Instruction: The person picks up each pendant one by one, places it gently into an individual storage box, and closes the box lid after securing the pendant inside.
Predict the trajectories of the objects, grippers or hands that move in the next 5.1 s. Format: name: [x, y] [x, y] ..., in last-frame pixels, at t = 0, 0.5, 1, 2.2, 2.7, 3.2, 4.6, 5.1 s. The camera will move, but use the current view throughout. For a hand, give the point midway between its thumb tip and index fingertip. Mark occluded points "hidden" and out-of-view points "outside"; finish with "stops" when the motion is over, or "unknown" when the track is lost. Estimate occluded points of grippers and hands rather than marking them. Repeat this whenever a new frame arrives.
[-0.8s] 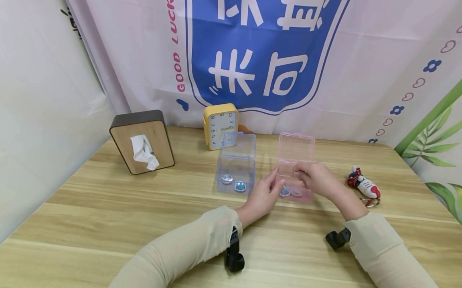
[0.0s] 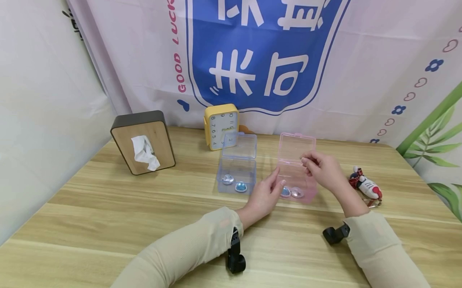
right hand: [295, 160] [307, 150] [312, 145] [313, 146] [314, 148] [313, 154] [310, 171] [308, 178]

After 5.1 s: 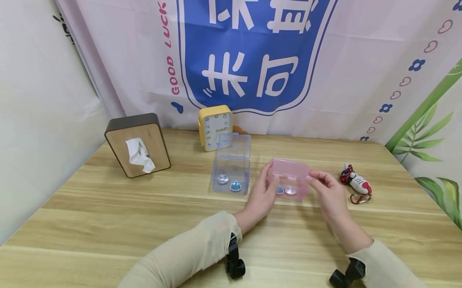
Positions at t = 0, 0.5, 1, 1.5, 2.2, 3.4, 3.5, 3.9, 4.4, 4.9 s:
left hand: [269, 167] [269, 171] [269, 174] [271, 178] [272, 175] [223, 168] [219, 167] [210, 165] [211, 168] [213, 169]
right hand: [300, 176] [300, 180] [299, 182] [299, 182] [302, 180] [266, 152] [262, 150] [250, 145] [245, 147] [243, 148]

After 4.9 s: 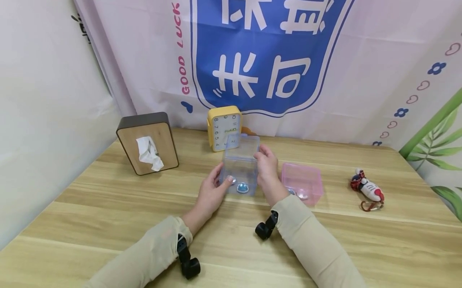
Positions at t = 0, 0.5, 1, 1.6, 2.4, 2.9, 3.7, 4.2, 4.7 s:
right hand: [251, 149] [250, 148] [250, 147] [250, 147] [250, 151] [251, 157] [250, 164] [250, 168] [250, 171]

